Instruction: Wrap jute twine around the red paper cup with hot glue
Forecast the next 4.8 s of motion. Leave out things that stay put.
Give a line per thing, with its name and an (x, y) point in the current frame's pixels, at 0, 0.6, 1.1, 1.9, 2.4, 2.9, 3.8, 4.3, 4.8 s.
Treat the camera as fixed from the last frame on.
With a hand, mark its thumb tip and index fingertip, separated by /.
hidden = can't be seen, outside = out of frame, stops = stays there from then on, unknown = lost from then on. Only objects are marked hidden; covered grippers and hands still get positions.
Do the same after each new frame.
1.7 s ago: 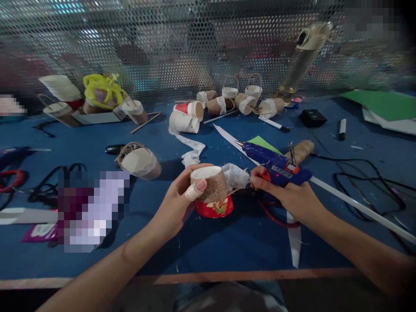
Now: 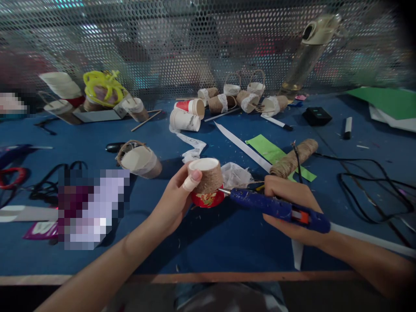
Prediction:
red paper cup partly wrapped in twine: (207, 182) (206, 180) (206, 179) (207, 179) (208, 179) (209, 178) (208, 179) (201, 175) (209, 183)
blue hot glue gun: (278, 209) (276, 208) (277, 202) (276, 204) (278, 203) (278, 204) (275, 172) (316, 195) (290, 182)
left hand: (198, 168)/(210, 161) (199, 168)/(208, 159) (192, 164)/(207, 158) (195, 164)/(208, 158) (192, 165)/(208, 159) (197, 166)/(210, 160) (192, 163)/(208, 161) (188, 160)/(203, 158) (203, 168)/(212, 166)
right hand: (260, 208)/(282, 211) (260, 206)/(282, 211) (262, 201)/(282, 206) (261, 203)/(284, 207) (262, 200)/(284, 205) (262, 202)/(284, 207) (257, 176)/(257, 173) (266, 201)/(271, 191) (249, 200)/(248, 183)

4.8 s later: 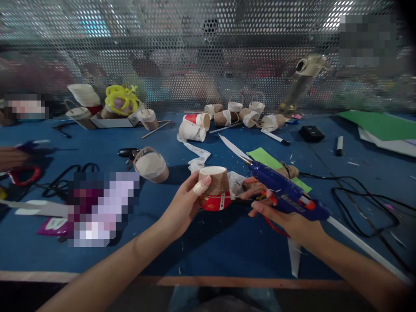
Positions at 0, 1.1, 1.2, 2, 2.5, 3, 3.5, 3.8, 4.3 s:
red paper cup partly wrapped in twine: (215, 188) (212, 191) (213, 191) (221, 198) (227, 200) (227, 201) (215, 188) (213, 185) (211, 182)
blue hot glue gun: (287, 190) (297, 193) (294, 191) (286, 189) (281, 189) (279, 190) (280, 192) (279, 198) (279, 193)
left hand: (211, 174)/(217, 173) (219, 182)/(209, 175) (218, 180)/(211, 176) (215, 182)/(223, 180) (218, 186)/(227, 181) (220, 180)/(234, 182) (203, 167)/(220, 172) (209, 174)/(218, 172) (203, 173)/(211, 167)
right hand: (251, 205)/(250, 190) (263, 197)/(266, 198) (261, 195)/(262, 197) (256, 193)/(258, 198) (254, 194)/(262, 197) (251, 192)/(259, 197) (249, 198)/(257, 191) (249, 204)/(252, 189) (255, 194)/(255, 187)

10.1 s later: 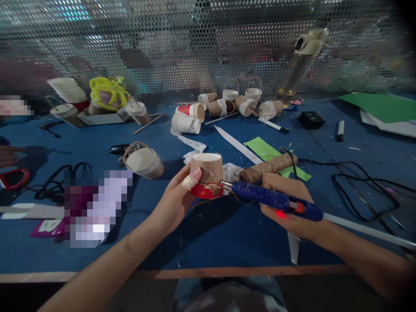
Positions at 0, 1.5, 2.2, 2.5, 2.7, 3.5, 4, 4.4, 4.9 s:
blue hot glue gun: (276, 199) (277, 200) (276, 199) (275, 195) (275, 195) (275, 192) (276, 192) (277, 191) (275, 198)
right hand: (262, 200)/(278, 205) (262, 200)/(279, 206) (262, 200)/(276, 207) (263, 198)/(278, 202) (262, 198)/(278, 202) (261, 195)/(275, 201) (261, 193)/(275, 201) (260, 192)/(271, 199) (259, 200)/(274, 204)

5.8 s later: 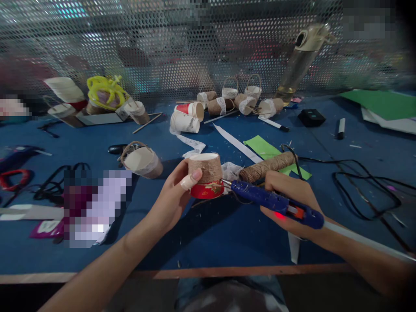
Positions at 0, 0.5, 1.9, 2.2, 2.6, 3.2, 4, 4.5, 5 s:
red paper cup partly wrapped in twine: (206, 176) (209, 177) (208, 177) (206, 177) (214, 180) (214, 181) (214, 184) (215, 186) (220, 189)
blue hot glue gun: (276, 203) (276, 205) (277, 205) (275, 193) (274, 181) (272, 182) (285, 173) (283, 171) (280, 171)
left hand: (202, 170)/(205, 162) (202, 170)/(208, 161) (198, 166)/(208, 160) (194, 165)/(204, 161) (207, 175)/(211, 161) (212, 178)/(214, 164) (219, 180)/(213, 166) (220, 184)/(212, 169) (220, 187)/(216, 171)
right hand: (259, 199)/(279, 203) (259, 200)/(279, 207) (260, 201)/(282, 207) (261, 196)/(278, 202) (245, 199)/(248, 183) (242, 194)/(249, 194) (252, 185)/(261, 188) (251, 183)/(257, 185) (250, 183)/(255, 184)

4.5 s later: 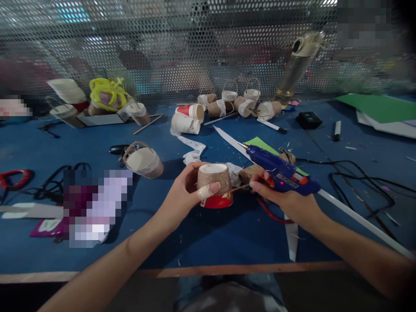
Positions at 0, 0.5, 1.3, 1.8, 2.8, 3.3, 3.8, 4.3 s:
red paper cup partly wrapped in twine: (216, 185) (220, 188) (228, 191) (228, 191) (226, 189) (224, 188) (226, 193) (213, 181)
blue hot glue gun: (281, 171) (278, 170) (277, 174) (276, 177) (276, 187) (273, 188) (274, 191) (274, 187)
left hand: (221, 183)/(212, 169) (220, 186)/(217, 171) (222, 195)/(224, 173) (218, 188)/(227, 170) (222, 191)/(226, 168) (223, 190)/(224, 166) (222, 189)/(228, 172) (208, 175)/(216, 164)
right hand: (251, 182)/(257, 184) (249, 182)/(255, 183) (248, 185)/(254, 181) (248, 188)/(254, 183) (247, 199)/(256, 186) (245, 196)/(252, 187) (243, 202)/(253, 190) (246, 196)/(250, 188)

